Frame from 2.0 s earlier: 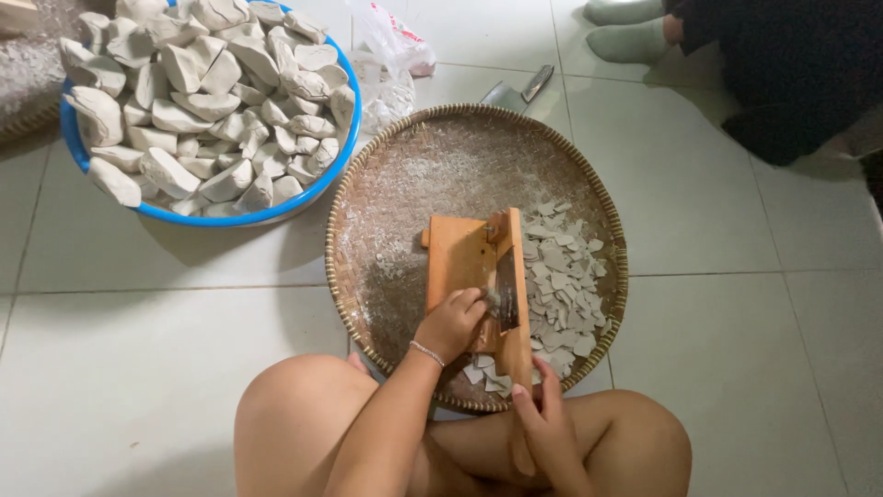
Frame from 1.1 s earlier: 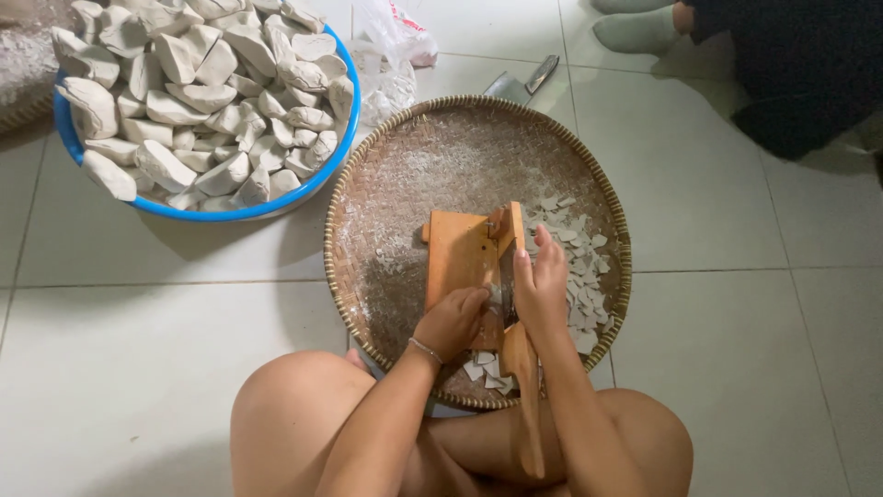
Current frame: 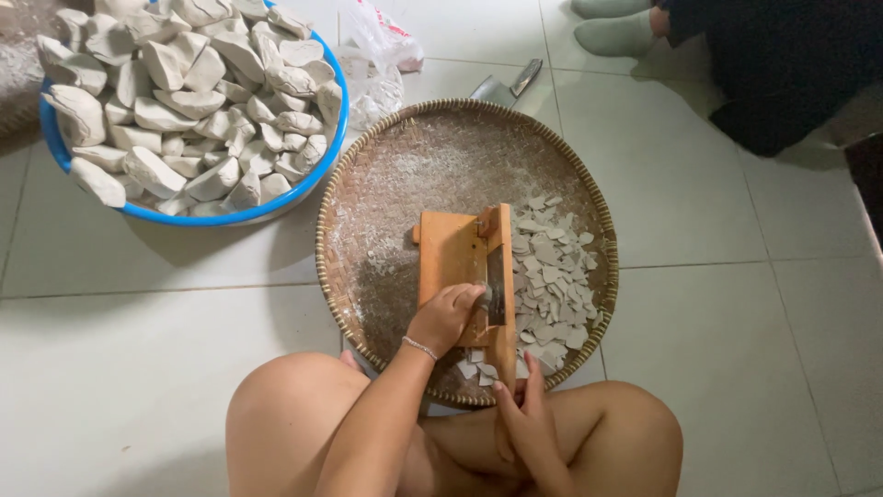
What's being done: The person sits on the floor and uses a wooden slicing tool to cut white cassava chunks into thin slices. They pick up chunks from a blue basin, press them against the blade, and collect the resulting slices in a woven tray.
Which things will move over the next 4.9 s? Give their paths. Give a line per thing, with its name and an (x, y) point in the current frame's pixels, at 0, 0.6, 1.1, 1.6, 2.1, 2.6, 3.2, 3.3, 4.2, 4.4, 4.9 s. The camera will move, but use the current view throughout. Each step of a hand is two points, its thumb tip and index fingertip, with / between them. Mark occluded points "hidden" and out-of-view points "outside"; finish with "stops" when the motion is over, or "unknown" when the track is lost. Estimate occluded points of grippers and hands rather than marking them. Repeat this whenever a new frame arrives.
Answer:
right hand: (500, 384)/(528, 353) (521, 351)/(539, 322) (506, 258)/(527, 230) (500, 279)/(518, 252) (506, 384)/(519, 356) (521, 371)/(532, 342) (504, 280)/(523, 250) (504, 285)/(523, 256) (505, 389)/(532, 355) (517, 382)/(537, 352) (544, 328)/(563, 294)

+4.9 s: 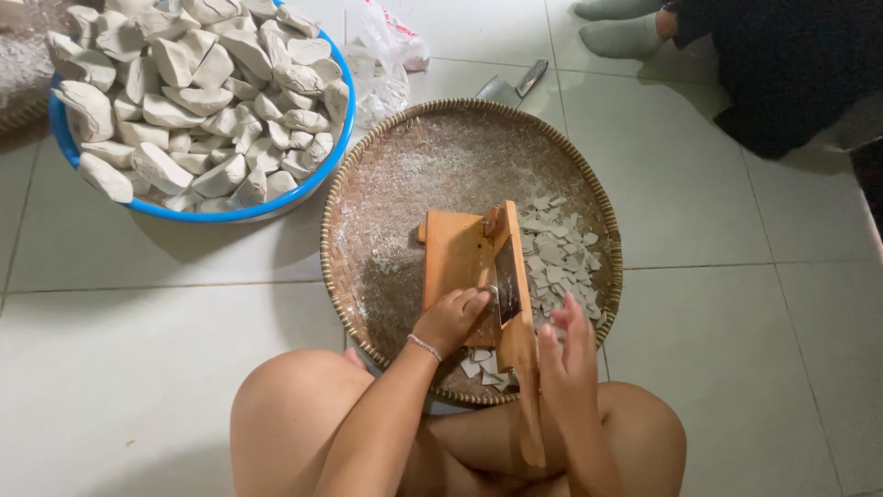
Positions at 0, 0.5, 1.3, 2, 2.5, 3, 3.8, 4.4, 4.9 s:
right hand: (549, 326)/(568, 293) (512, 273)/(534, 244) (503, 389)/(536, 357) (547, 316)/(566, 281) (512, 276)/(529, 250) (521, 327)/(535, 304) (538, 367)/(553, 332) (519, 253)/(533, 228) (505, 280)/(522, 253)

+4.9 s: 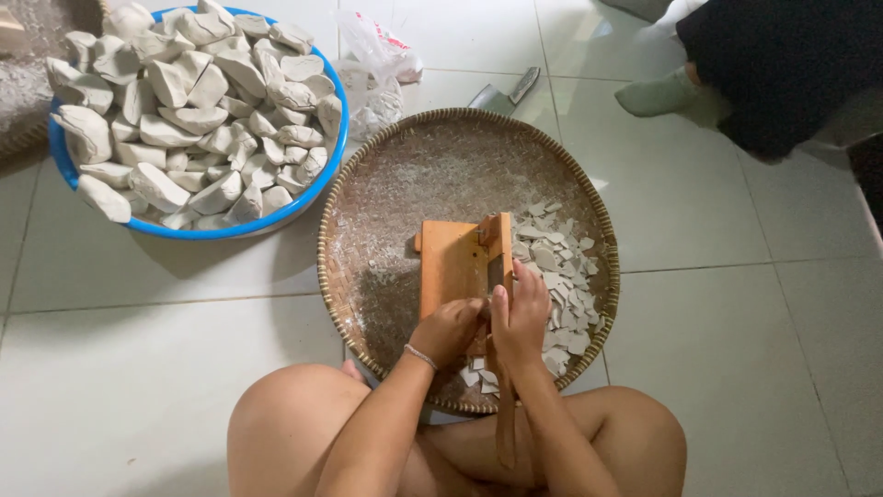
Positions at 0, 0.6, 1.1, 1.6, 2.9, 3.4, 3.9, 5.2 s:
wooden slicer lever with blade: (504, 329) (505, 334) (515, 334) (522, 333) (508, 330) (509, 331) (508, 334) (518, 338)
right hand: (499, 290)/(516, 263) (503, 398)/(522, 367) (516, 396)/(536, 362) (538, 387)/(552, 348) (515, 290)/(522, 270) (524, 373)/(533, 350) (501, 400)/(527, 364) (537, 298)/(559, 265)

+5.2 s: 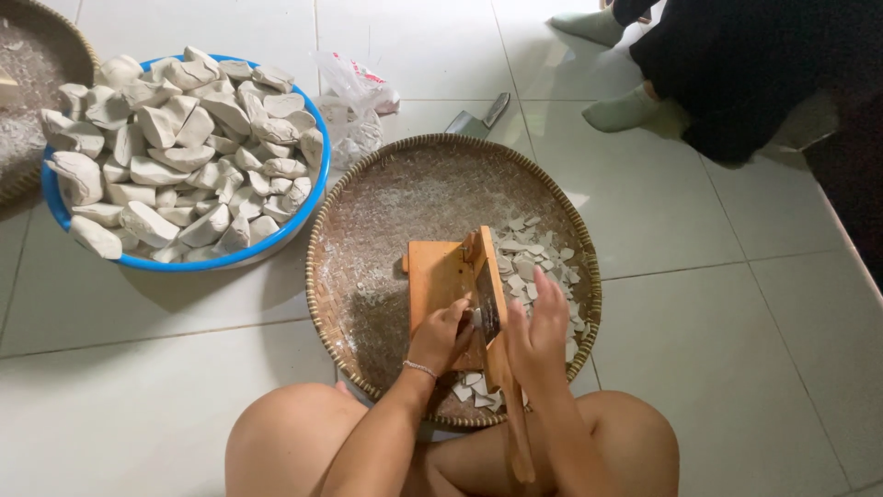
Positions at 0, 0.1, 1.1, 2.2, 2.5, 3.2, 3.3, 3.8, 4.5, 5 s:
left hand: (471, 328)/(468, 302) (473, 328)/(469, 300) (475, 322)/(465, 319) (476, 325)/(474, 320) (470, 326)/(468, 320) (472, 325)/(470, 308) (474, 327)/(470, 310) (474, 324)/(469, 305) (474, 326)/(471, 303) (471, 326)/(472, 316)
right hand: (514, 303)/(533, 271) (487, 268)/(507, 238) (486, 290)/(497, 265) (502, 403)/(525, 368) (507, 399)/(529, 366) (517, 389)/(531, 353) (515, 390)/(525, 356) (507, 282)/(519, 256) (490, 295)/(502, 269) (499, 400)/(511, 376)

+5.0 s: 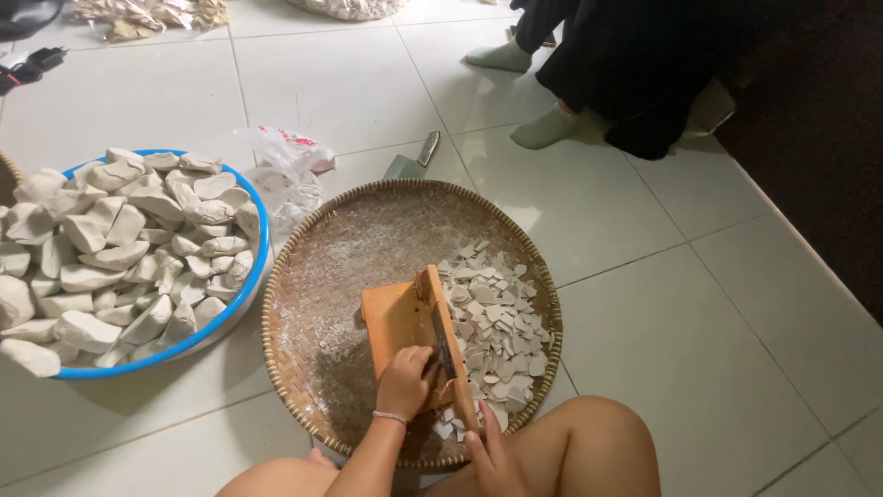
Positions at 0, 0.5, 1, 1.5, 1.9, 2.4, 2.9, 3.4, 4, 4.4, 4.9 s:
right hand: (472, 431)/(482, 402) (477, 429)/(491, 391) (477, 423)/(487, 381) (463, 337)/(471, 308) (455, 337)/(462, 308) (451, 345)/(456, 319) (474, 423)/(486, 396) (472, 435)/(488, 398) (479, 423)/(493, 388) stops

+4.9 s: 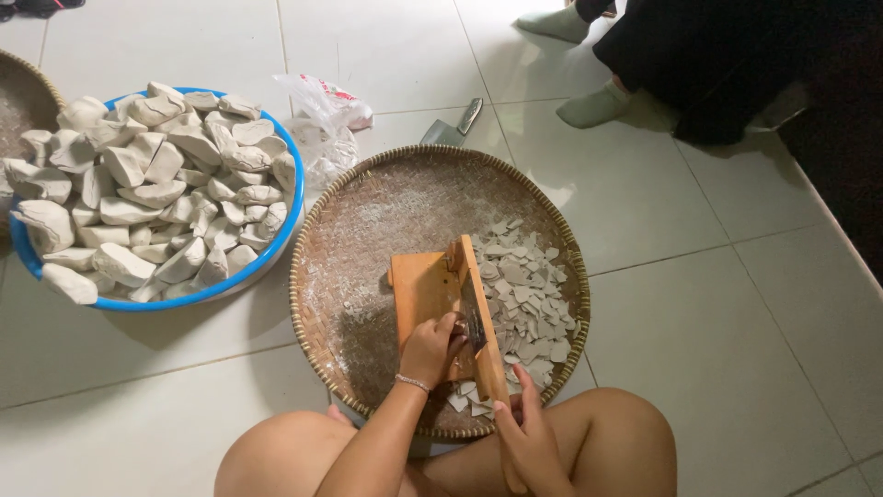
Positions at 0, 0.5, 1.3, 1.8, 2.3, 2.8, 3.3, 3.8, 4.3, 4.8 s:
left hand: (465, 332)/(455, 318) (465, 332)/(454, 319) (463, 332)/(458, 319) (462, 330)/(454, 316) (457, 332)/(457, 318) (459, 332)/(455, 337) (468, 331)/(455, 334) (463, 332)/(457, 325) (464, 331)/(460, 324) (465, 331)/(463, 320)
right hand: (500, 403)/(516, 364) (501, 401)/(518, 361) (488, 401)/(513, 361) (495, 324)/(508, 294) (490, 331)/(502, 307) (487, 407)/(512, 371) (499, 403)/(519, 366) (493, 401)/(514, 366) (490, 402)/(508, 366) (489, 403)/(504, 366)

